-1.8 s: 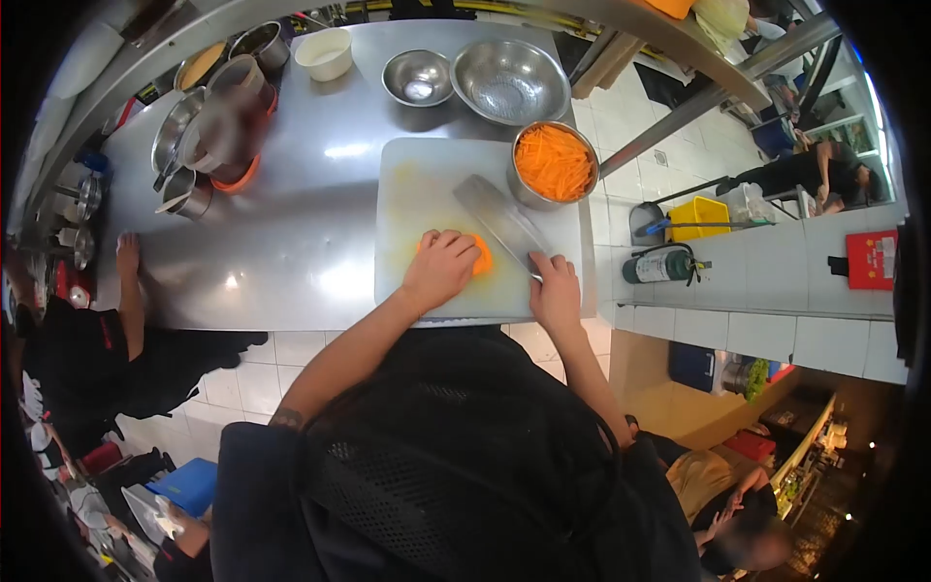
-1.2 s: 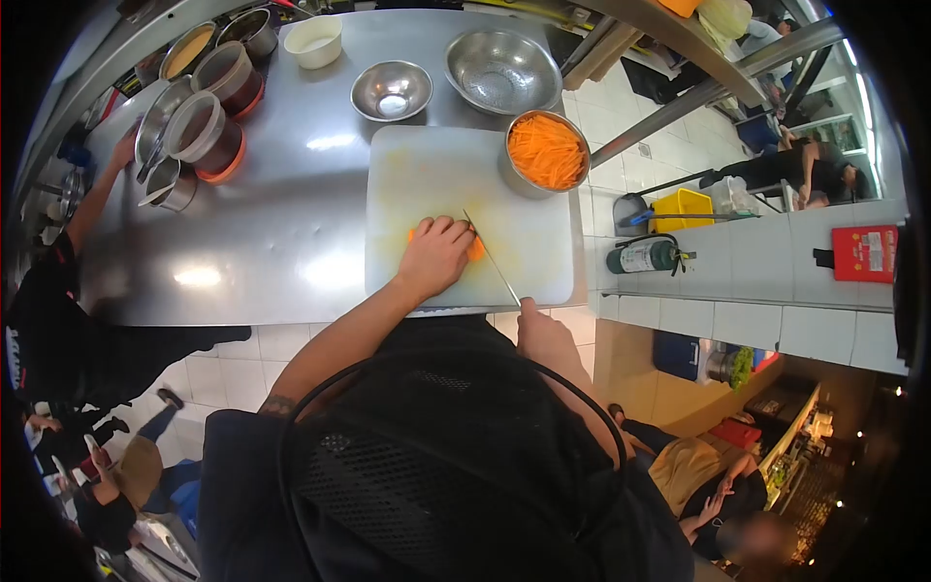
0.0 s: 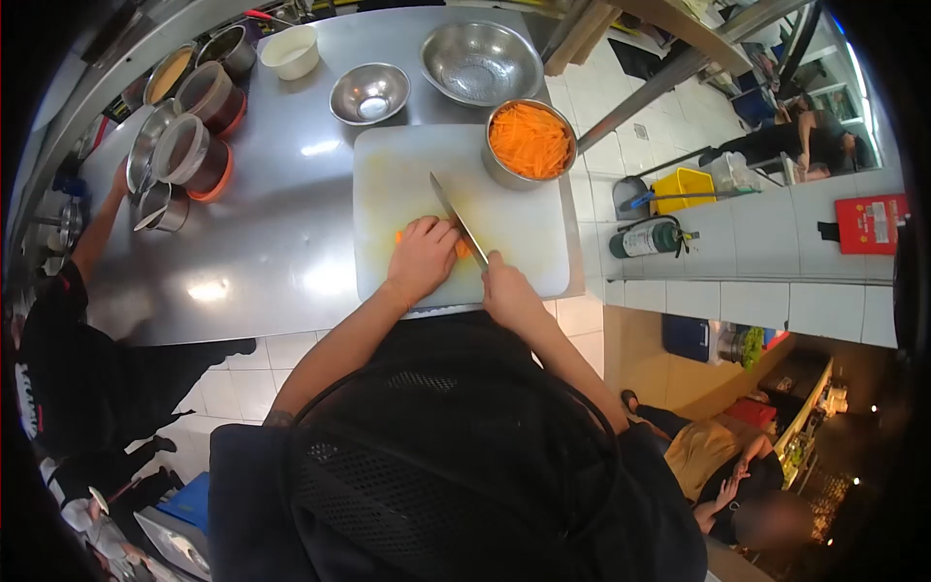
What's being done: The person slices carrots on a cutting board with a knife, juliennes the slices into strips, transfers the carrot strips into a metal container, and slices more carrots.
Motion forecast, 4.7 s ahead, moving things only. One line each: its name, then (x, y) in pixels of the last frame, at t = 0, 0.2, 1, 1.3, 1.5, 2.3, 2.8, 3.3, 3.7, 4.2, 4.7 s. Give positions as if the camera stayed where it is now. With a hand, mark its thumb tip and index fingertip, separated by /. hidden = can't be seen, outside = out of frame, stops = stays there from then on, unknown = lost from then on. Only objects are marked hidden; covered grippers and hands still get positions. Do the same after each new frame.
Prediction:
steel cleaver: (460, 223) (472, 241) (495, 220) (477, 242) (482, 260) (452, 221) (461, 236) (443, 207) (454, 227) (467, 255) (481, 188)
left hand: (452, 246)/(457, 228) (453, 246)/(457, 229) (441, 242)/(447, 228) (444, 241)/(450, 226) (442, 239)/(445, 227) (444, 236)/(445, 222) (442, 238)/(441, 227) (439, 240)/(437, 228) (438, 237)/(436, 226) (433, 236)/(436, 225) (422, 248)/(434, 234)
right hand: (490, 277)/(495, 271) (499, 289)/(506, 283) (516, 284)/(520, 277) (513, 312)/(514, 300) (512, 329)/(515, 316) (489, 287)/(489, 270) (492, 304)/(492, 286) (477, 273)/(475, 252) (484, 285)/(483, 272) (500, 310)/(501, 298) (511, 250)/(516, 236)

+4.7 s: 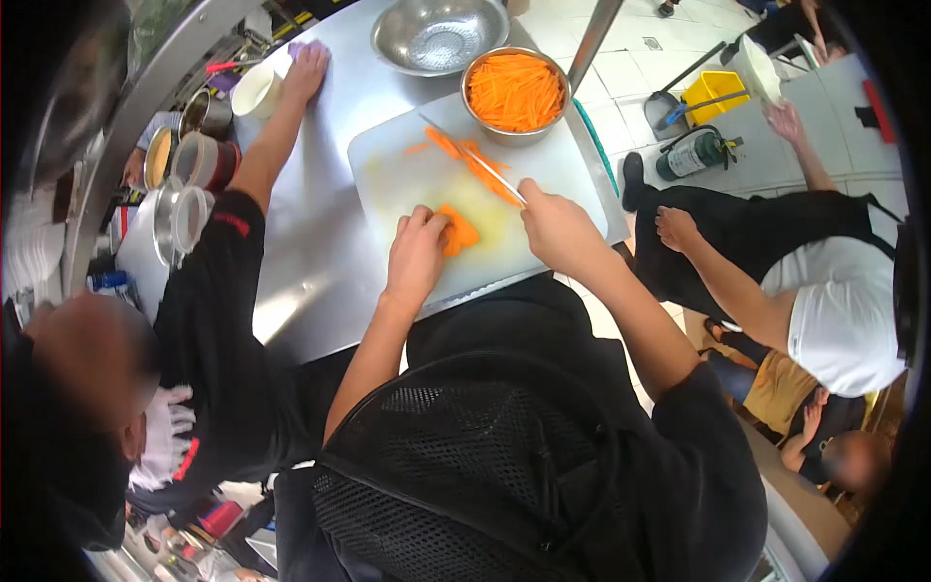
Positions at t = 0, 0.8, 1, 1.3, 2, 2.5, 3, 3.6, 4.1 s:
steel cleaver: (474, 160) (535, 93) (498, 183) (491, 184) (467, 225) (451, 224) (429, 198) (437, 210) (522, 77)
pile of julienned carrot strips: (474, 163) (462, 178) stops
right hand: (527, 216)/(528, 198) (544, 143)/(541, 148) (543, 222)/(549, 233) (540, 236)/(548, 234) (530, 277)/(531, 264) (502, 279)/(504, 267) (491, 249)/(487, 235) (498, 257)/(493, 243) (536, 145)/(535, 153)

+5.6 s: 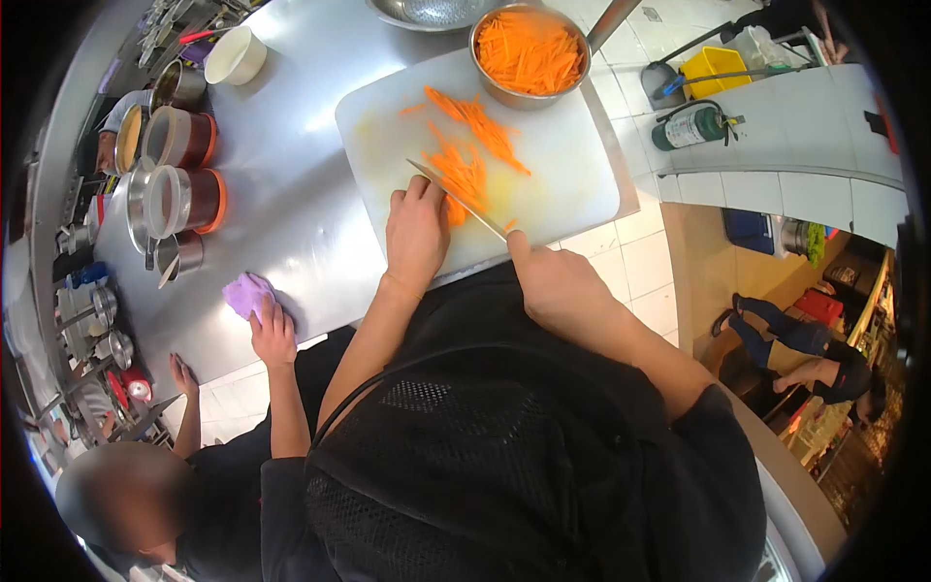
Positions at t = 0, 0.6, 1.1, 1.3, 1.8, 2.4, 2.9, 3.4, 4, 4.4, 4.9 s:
steel cleaver: (460, 201) (439, 182) (440, 193) (424, 172) (575, 52) (489, 97) (451, 144) (442, 183) (429, 186) (440, 189) (450, 166)
right hand: (533, 272)/(524, 247) (506, 237)/(498, 215) (505, 250)/(496, 228) (489, 225)/(482, 205) (556, 94)/(558, 90) (499, 146)/(502, 147) (488, 185)/(483, 179) (516, 243)/(508, 224) (499, 247)/(491, 231) (494, 248)/(488, 230) (504, 227)/(501, 209)

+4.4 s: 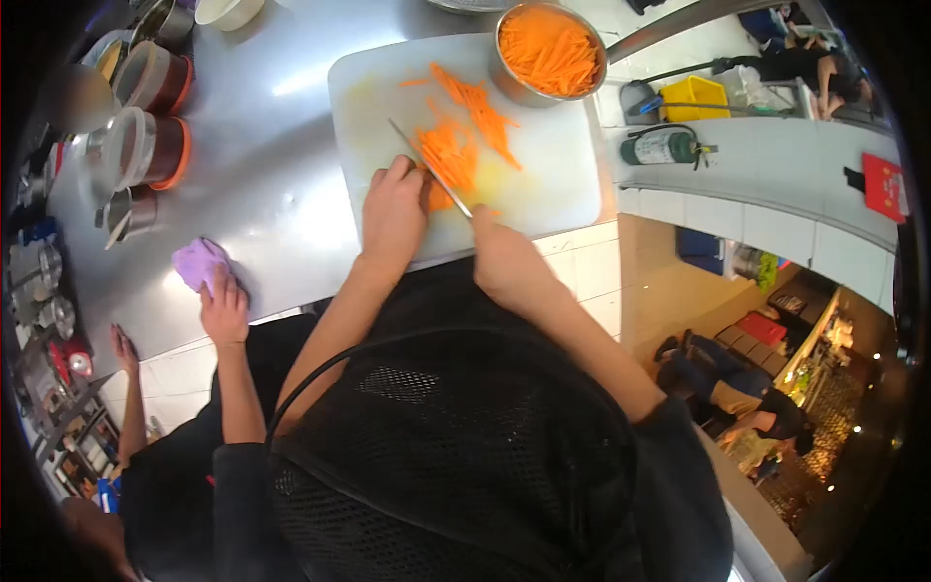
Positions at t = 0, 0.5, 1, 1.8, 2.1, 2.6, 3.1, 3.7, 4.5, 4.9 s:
steel cleaver: (432, 170) (448, 148) (416, 165) (401, 165) (401, 172) (388, 148) (401, 165) (472, 65) (510, 160) (521, 158)
stack of carrot slices: (435, 195) (431, 194) (424, 197) (421, 202) (412, 200) hidden hidden (417, 189) (424, 185) (410, 187)
pile of julienned carrot strips: (460, 134) (476, 123) (464, 133) stops
left hand: (424, 180)/(423, 176) (417, 185)/(423, 178) (419, 183)/(425, 174) (412, 189)/(414, 180) (409, 192)/(413, 179) (409, 188)/(412, 180) (410, 187)/(410, 187) (414, 188)/(413, 182) (411, 184)/(422, 175) (387, 188)/(396, 172)
right hand: (479, 238)/(476, 219) (493, 218)/(492, 200) (477, 237)/(470, 213) (467, 236)/(459, 217) (460, 239)/(453, 221) (447, 218)/(439, 192) (449, 240)/(449, 219) (505, 164)/(515, 148) (537, 224)/(539, 205) (547, 222)/(550, 207)

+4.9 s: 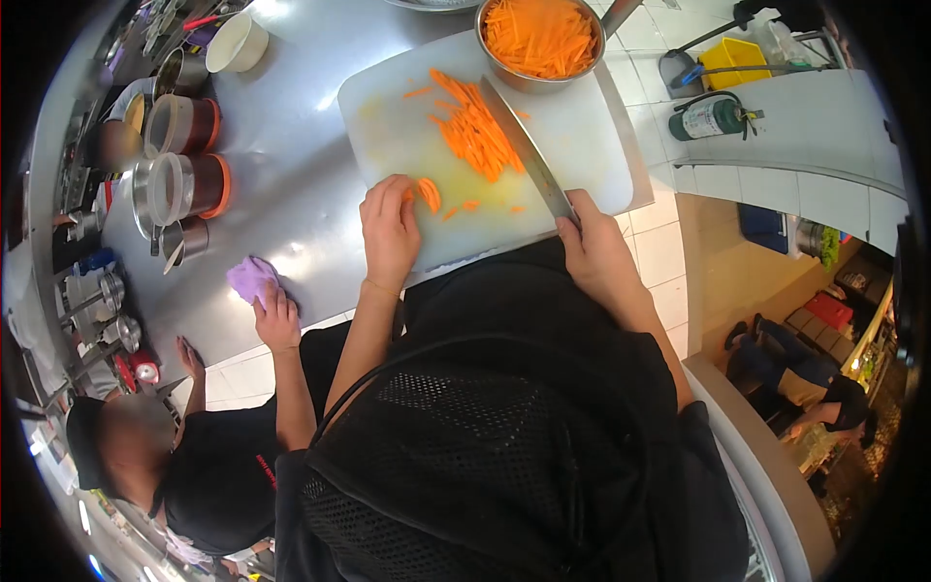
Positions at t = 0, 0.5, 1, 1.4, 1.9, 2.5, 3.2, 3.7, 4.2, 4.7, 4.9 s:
steel cleaver: (527, 150) (528, 146) (525, 150) (526, 150) (515, 149) (519, 157) (529, 160) (518, 154) (524, 160) (571, 197) (582, 186)
stack of carrot slices: (428, 194) (440, 189) (431, 169) (432, 167) (431, 166) (460, 233) (398, 132) (441, 194) (439, 172) (805, 167) (683, 112)
left hand: (406, 197)/(411, 181) (427, 190)/(434, 177) (417, 159)/(422, 153) (414, 154)/(426, 152) (427, 178)/(427, 162) (455, 227)/(454, 215) (405, 147)/(396, 122) (451, 197)/(441, 174) (418, 193)/(462, 164) (783, 143)/(817, 132) (665, 108)/(685, 85)
right hand: (562, 214)/(566, 197) (570, 212)/(572, 197) (566, 216)/(568, 201) (563, 212)/(564, 195) (557, 213)/(560, 196) (565, 225)/(564, 206) (567, 224)/(569, 207) (561, 217)/(563, 201) (566, 231)/(569, 211) (592, 251)/(597, 230) (606, 253)/(613, 240)

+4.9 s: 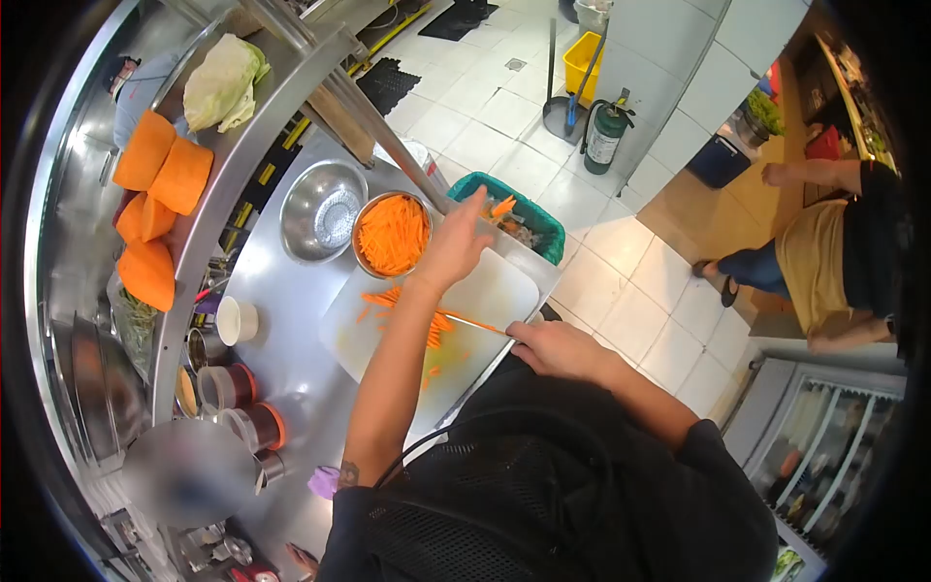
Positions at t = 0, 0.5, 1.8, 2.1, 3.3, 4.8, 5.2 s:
steel cleaver: (471, 322) (417, 313) (427, 268) (452, 311) (476, 306) (442, 371) (429, 374)
small carrot piece: (382, 389) (382, 389) hidden hidden (376, 397) (413, 385) (413, 386)
left hand: (488, 219)/(486, 189) (338, 373)/(330, 367) (436, 233)/(430, 202) (442, 221)/(442, 203) (388, 395)/(376, 387) (417, 383)/(418, 376) (419, 382)/(418, 380)
right hand: (518, 351)/(522, 338) (502, 314)/(486, 305) (476, 261)/(464, 255) (514, 306)/(505, 297) (525, 325)/(527, 319) (505, 372)/(494, 366) (485, 375)/(478, 368)

